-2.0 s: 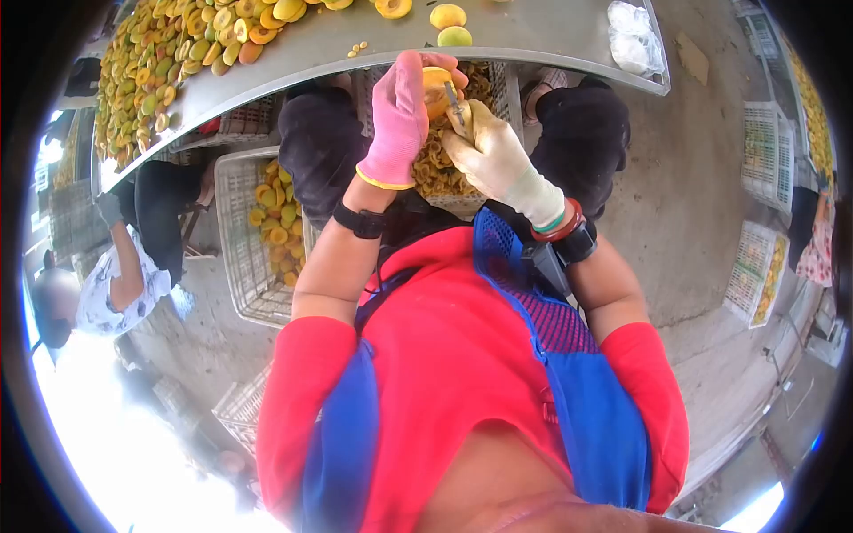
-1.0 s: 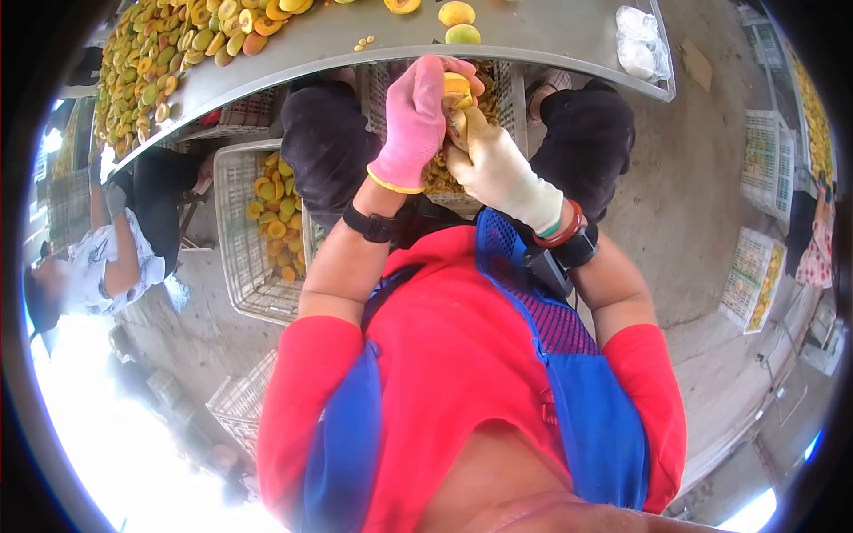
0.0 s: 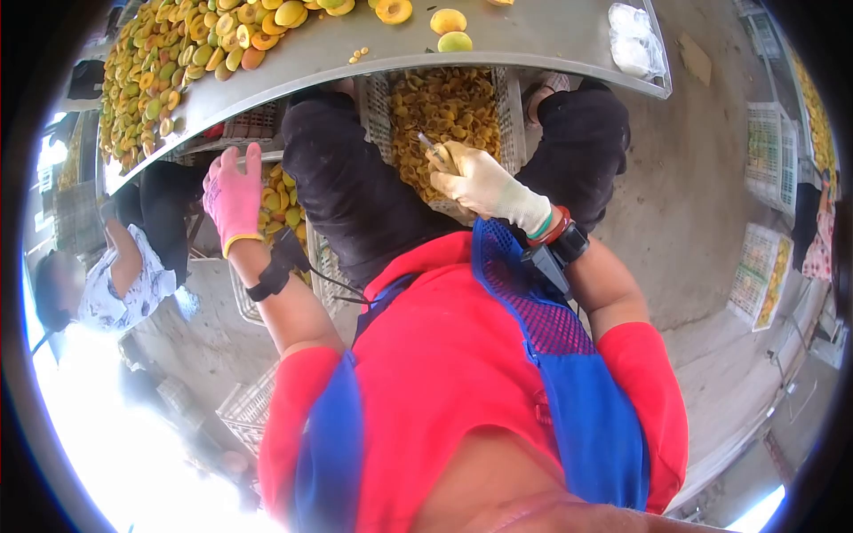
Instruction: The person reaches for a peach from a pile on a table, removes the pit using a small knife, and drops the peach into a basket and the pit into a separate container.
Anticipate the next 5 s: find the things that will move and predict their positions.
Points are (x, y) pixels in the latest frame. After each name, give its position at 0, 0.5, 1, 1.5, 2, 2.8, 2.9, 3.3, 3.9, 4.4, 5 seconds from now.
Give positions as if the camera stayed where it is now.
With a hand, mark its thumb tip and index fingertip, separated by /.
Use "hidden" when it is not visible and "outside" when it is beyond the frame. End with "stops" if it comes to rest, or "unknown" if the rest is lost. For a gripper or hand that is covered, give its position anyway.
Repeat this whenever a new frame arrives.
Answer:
small pitting knife: (436, 152) (471, 133) (487, 105) (473, 105) (461, 119) (458, 135) (457, 134) (458, 146) (448, 157) (441, 144) (460, 132)
green-skinned peach half: (454, 43) (451, 44) (447, 46) (457, 85) (444, 96) (450, 100) (447, 104) (451, 118) (439, 111) hidden hidden
yellow peach half: (393, 9) (393, 9) (393, 9) (393, 9) (393, 9) (393, 9) (393, 9) (393, 9) (393, 9) (393, 9) (410, 5)
left hand: (252, 144)/(230, 149) (476, 42)/(447, 36) (418, 19)/(464, 30) (426, 57)/(476, 67) (397, 54)/(472, 83) (407, 59)/(475, 93) (404, 61)/(474, 99) (417, 71)/(476, 115) (411, 62)/(473, 101) (269, 96)/(245, 93) (421, 11)/outside
right hand: (434, 175)/(437, 167) (464, 157)/(472, 152) (475, 133)/(481, 123) (469, 128)/(479, 117) (451, 149)/(456, 130) (445, 152)/(447, 140) (447, 162)/(447, 158) (443, 176)/(452, 181) (434, 194)/(440, 193) (439, 175)/(440, 165) (455, 158)/(461, 156)

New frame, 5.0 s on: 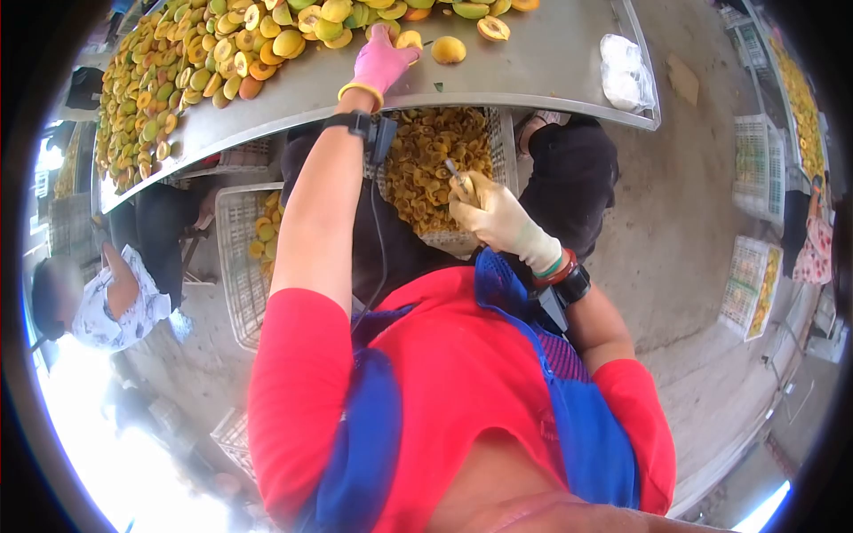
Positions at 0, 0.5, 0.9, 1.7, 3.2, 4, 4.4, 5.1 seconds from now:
small pitting knife: (458, 179) (452, 151) (461, 157) (458, 188) (465, 185) (477, 143) (477, 146) (463, 159)
yellow peach half: (409, 44) (440, 139) (450, 144) (458, 166) hidden hidden hidden hidden
yellow peach half: (448, 51) (448, 51) (448, 51) (448, 51) (457, 52) (457, 123) (462, 131) (453, 139)
left hand: (419, 48)/(392, 34) (418, 108)/(447, 101) (435, 132)/(450, 112) (441, 155)/(465, 140) (458, 65)/(457, 35) (427, 94)/(470, 96) (432, 119)/(469, 97) (432, 137)/(456, 107)
right hand: (454, 204)/(460, 201) (451, 178)/(456, 167) (451, 187)/(465, 174) (447, 223)/(444, 219) (462, 212)/(466, 210) (464, 170)/(471, 161) (464, 174)/(467, 162) (455, 185)/(456, 177)

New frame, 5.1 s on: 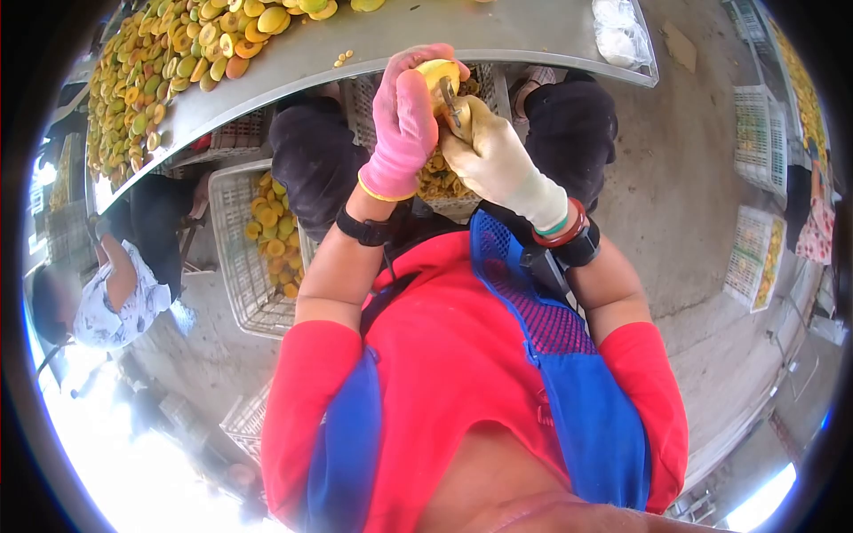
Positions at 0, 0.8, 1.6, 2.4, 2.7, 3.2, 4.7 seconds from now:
small pitting knife: (452, 105) (461, 120) (431, 155) (445, 132) (445, 124) (436, 109) (457, 94)
yellow peach half: (439, 83) (456, 93) (262, 135) hidden hidden hidden hidden
orange peach half: hidden hidden hidden hidden outside (370, 15) (435, 71)
yellow peach half: hidden hidden hidden hidden (388, 40) (476, 38) (476, 38)
peach pit with yellow flesh: hidden hidden (431, 133) (447, 114) (446, 106) hidden hidden
left hand: (414, 76)/(441, 52) (430, 51)/(477, 68) (242, 118)/(258, 120) outside outside outside/(373, 1) (423, 55)/(438, 43)
right hand: (445, 131)/(446, 124) (445, 147)/(448, 153) (429, 183)/(431, 180) (444, 153)/(444, 151) (440, 143)/(442, 145) (431, 136)/(435, 135) (440, 128)/(443, 126)

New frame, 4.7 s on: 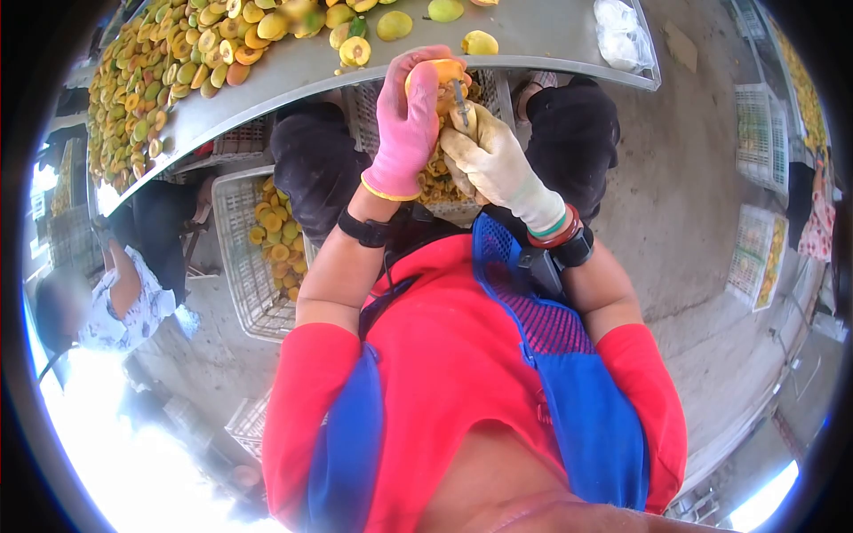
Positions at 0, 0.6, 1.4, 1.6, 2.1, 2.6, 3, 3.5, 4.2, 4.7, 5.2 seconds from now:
small pitting knife: (461, 105) (452, 115) (457, 147) (433, 160) (427, 153) (449, 140) (444, 117) (452, 117) (448, 122) (439, 127) (448, 139)
orange peach half: (439, 83) (440, 88) (448, 114) (377, 94) hidden hidden hidden hidden hidden hidden hidden
yellow peach half: (355, 52) (355, 52) (355, 52) (355, 52) (355, 52) (358, 44) (409, 80) (436, 100) (439, 106) (427, 119) (425, 120)
left hand: (427, 68)/(441, 53) (429, 84)/(438, 62) (441, 102)/(467, 90) (362, 80)/(387, 69) (281, 98)/(255, 98) (369, 40)/(351, 33) (407, 66)/(410, 50) (420, 86)/(436, 65) (431, 101)/(439, 70) (409, 105)/(436, 75) (436, 111)/(440, 83)
right hand: (444, 140)/(447, 137) (443, 143)/(447, 139) (448, 174)/(453, 184) (422, 188)/(431, 193) (421, 177)/(429, 178) (439, 162)/(445, 166) (431, 139)/(437, 143) (434, 146)/(441, 145) (436, 141)/(441, 146) (428, 156)/(428, 160) (432, 158)/(436, 154)

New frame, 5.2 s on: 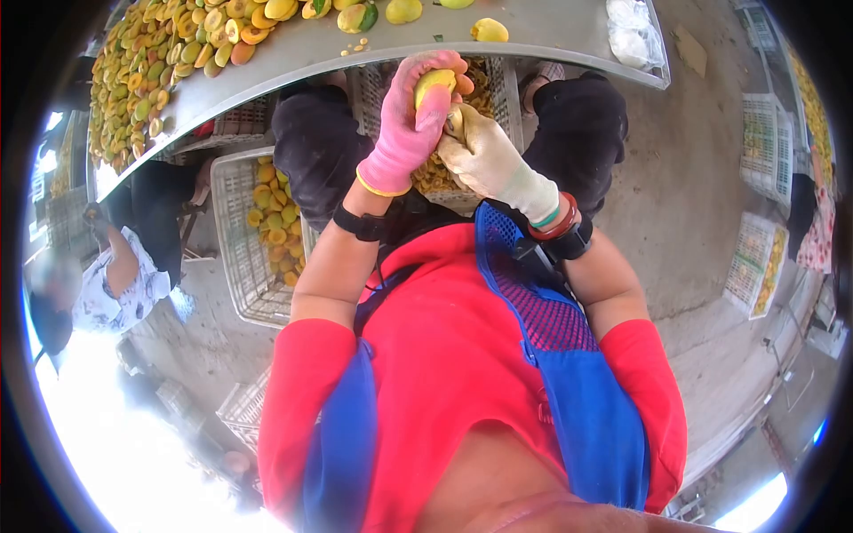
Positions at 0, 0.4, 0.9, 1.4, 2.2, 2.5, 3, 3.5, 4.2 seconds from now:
small pitting knife: (454, 121) (452, 123) (452, 133) (423, 140) (443, 139) (445, 133) (450, 119) (454, 117) (458, 112)
yellow peach half: (435, 91) (444, 90) (440, 112) (256, 122) hidden hidden hidden hidden hidden
yellow-green peach half: (355, 19) (355, 19) (355, 19) (355, 19) (365, 13) (372, 47) (406, 96) (434, 99) (428, 97)
left hand: (444, 90)/(449, 63) (427, 74)/(462, 70) (439, 88)/(463, 103) (239, 107)/(263, 104) (376, 20)/(371, 2) (359, 24)/(388, 33) (390, 61)/(429, 78) (408, 80)/(441, 69) (400, 99)/(433, 55)
right hand: (436, 140)/(441, 136) (433, 139)/(437, 141) (438, 156)/(459, 168) (418, 164)/(433, 170) (437, 155)/(447, 163) (442, 151)/(451, 152) (440, 143)/(443, 137) (435, 147)/(439, 150) (438, 139)/(434, 140)

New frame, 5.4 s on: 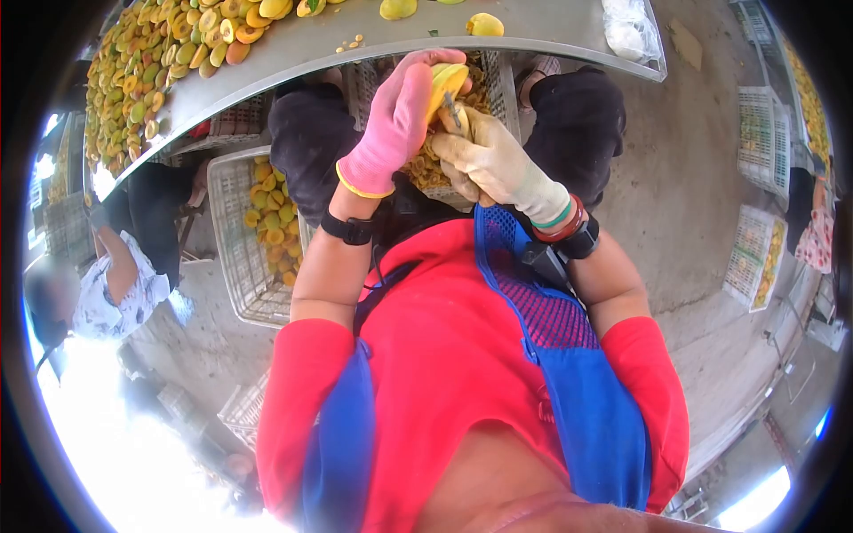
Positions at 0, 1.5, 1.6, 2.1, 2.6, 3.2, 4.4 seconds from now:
small pitting knife: (452, 116) (432, 143) (436, 139) (439, 129) (465, 103) (461, 96) (441, 138)
yellow-green peach half: (446, 88) (283, 123) hidden hidden hidden hidden hidden
green-skinned peach half: (397, 8) (397, 8) (397, 8) (400, 2) (402, 18) (459, 68) hidden
left hand: (422, 67)/(455, 62) (253, 105)/(282, 99) (234, 138)/(226, 152) (412, 6)/outside outside (428, 42)/(472, 48) (238, 147)/(216, 153)
right hand: (436, 140)/(438, 147) (427, 178)/(442, 178) (432, 167)/(443, 170) (432, 152)/(443, 156) (450, 127)/(453, 127) (449, 122)/(456, 116) (438, 164)/(447, 165)

